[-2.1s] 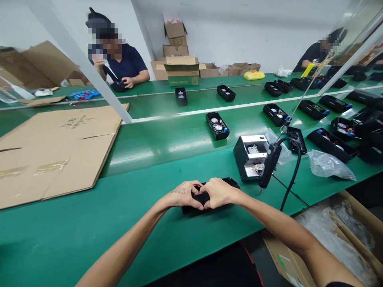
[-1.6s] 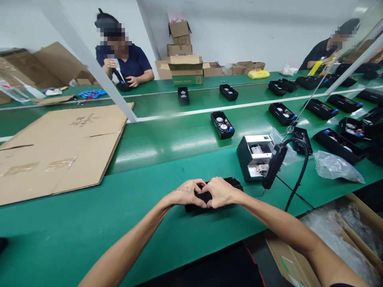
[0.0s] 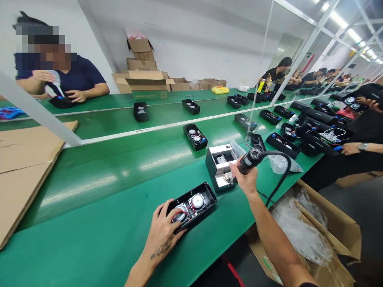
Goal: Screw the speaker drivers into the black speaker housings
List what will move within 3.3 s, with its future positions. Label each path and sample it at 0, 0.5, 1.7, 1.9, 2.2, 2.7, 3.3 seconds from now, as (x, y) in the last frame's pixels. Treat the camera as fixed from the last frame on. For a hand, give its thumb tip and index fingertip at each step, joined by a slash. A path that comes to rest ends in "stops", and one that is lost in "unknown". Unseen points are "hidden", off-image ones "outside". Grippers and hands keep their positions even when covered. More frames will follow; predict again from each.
black speaker housing with two drivers: (190, 209) (191, 211) (188, 209) (190, 207) (185, 218) (182, 217) (180, 217)
black electric screwdriver: (247, 163) (225, 203) (195, 224) (193, 227) (256, 168) (245, 181) (228, 193)
left hand: (181, 226)/(182, 226) (188, 228)/(188, 227) (185, 224)/(192, 215) (184, 224)/(190, 218) (176, 234)/(173, 235) (194, 224)/(191, 220) (193, 224)/(190, 225)
right hand: (229, 166)/(235, 167) (204, 213)/(208, 202) (165, 239)/(175, 233) (165, 245)/(178, 233) (240, 163)/(246, 162) (230, 180)/(233, 178) (208, 197)/(212, 193)

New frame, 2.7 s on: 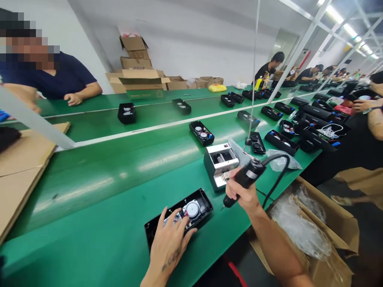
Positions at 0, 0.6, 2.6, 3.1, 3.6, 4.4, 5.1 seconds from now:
black speaker housing with two drivers: (180, 220) (177, 221) (168, 142) (162, 148) stops
black speaker housing with two drivers: hidden (19, 281) hidden hidden outside (174, 244) (172, 240)
black electric screwdriver: (244, 181) (226, 194) (234, 174) stops
left hand: (193, 226)/(189, 221) (192, 226)/(189, 226) (167, 144)/(163, 143) outside outside/(68, 284) (150, 250)/(153, 229) (152, 252)/(154, 242)
right hand: (228, 180)/(231, 178) (206, 199)/(210, 194) unknown

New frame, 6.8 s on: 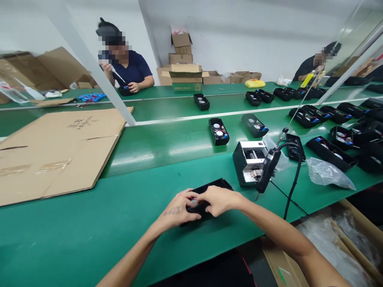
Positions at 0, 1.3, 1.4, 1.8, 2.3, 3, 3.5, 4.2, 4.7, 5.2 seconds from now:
black speaker housing with two drivers: (206, 202) (208, 206) (208, 209) (208, 210) (213, 195) stops
black electric screwdriver: (267, 170) (267, 170) (267, 170) (265, 171) (296, 165) (266, 179) (255, 180) (249, 189) (259, 181) (278, 159)
left hand: (198, 220)/(194, 218) (199, 225)/(197, 222) (200, 227)/(199, 226) (203, 227)/(199, 227) (205, 205)/(204, 207) stops
right hand: (208, 212)/(195, 207) (208, 211)/(201, 203) (229, 195)/(227, 187) (258, 172)/(266, 166) (278, 158)/(282, 160) (247, 177)/(249, 171) (236, 179)/(240, 174) (229, 187)/(232, 186) (241, 179)/(246, 173) (260, 160)/(268, 162)

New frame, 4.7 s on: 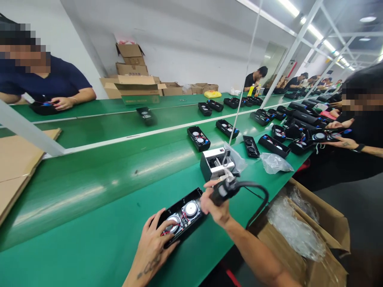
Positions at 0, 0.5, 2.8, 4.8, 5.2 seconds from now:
black speaker housing with two drivers: (183, 218) (184, 220) (189, 230) (164, 149) (164, 149)
black speaker housing with two drivers: hidden hidden (18, 263) hidden (128, 255)
black electric screwdriver: (221, 192) (236, 165) (235, 182) (229, 178) (229, 178)
left hand: (175, 234)/(176, 237) (176, 235)/(174, 236) (147, 242)/(162, 238) unknown
right hand: (204, 196)/(209, 187) (221, 169)/(228, 169) (224, 185)/(229, 179) unknown

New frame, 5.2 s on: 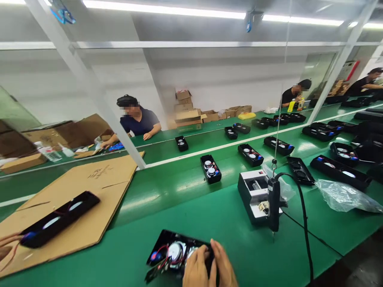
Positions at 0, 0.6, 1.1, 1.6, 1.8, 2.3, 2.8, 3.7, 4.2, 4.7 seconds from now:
black speaker housing with two drivers: (181, 257) (220, 250) (220, 245) (221, 248) (220, 249) (220, 249) (218, 236) (223, 251) (222, 251) (224, 240)
black electric screwdriver: (274, 204) (274, 204) (274, 204) (274, 204) (274, 204) (274, 204) (274, 204) (274, 204) (285, 211) (279, 188)
left hand: (209, 262)/(210, 251) (203, 280)/(207, 270) (213, 261)/(211, 255) (205, 273)/(212, 265) (206, 275)/(214, 266) (217, 282)/(217, 264) (213, 257)/(206, 250) (218, 283)/(213, 273) (218, 281)/(212, 272) (219, 257)/(218, 257)
right hand: (212, 276)/(212, 241) (253, 259)/(235, 220) (221, 262)/(215, 259) (223, 267)/(220, 274) (223, 266)/(218, 274) (225, 275)/(220, 276) (215, 253)/(210, 241) (268, 211)/(275, 199) (271, 210)/(275, 207) (262, 193)/(267, 189)

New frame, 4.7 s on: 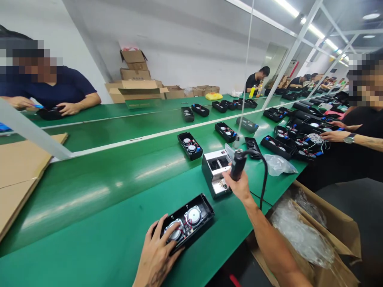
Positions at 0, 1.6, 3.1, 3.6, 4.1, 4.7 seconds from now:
black speaker housing with two drivers: (185, 225) (186, 227) (186, 220) (187, 218) (185, 222) (177, 225)
black electric screwdriver: (237, 167) hidden (196, 216) (205, 214) (215, 213) (237, 178)
left hand: (180, 241)/(178, 242) (184, 246)/(181, 244) (185, 239)/(187, 234) (180, 237)/(187, 222) (179, 239)/(179, 237) (170, 242)/(171, 239)

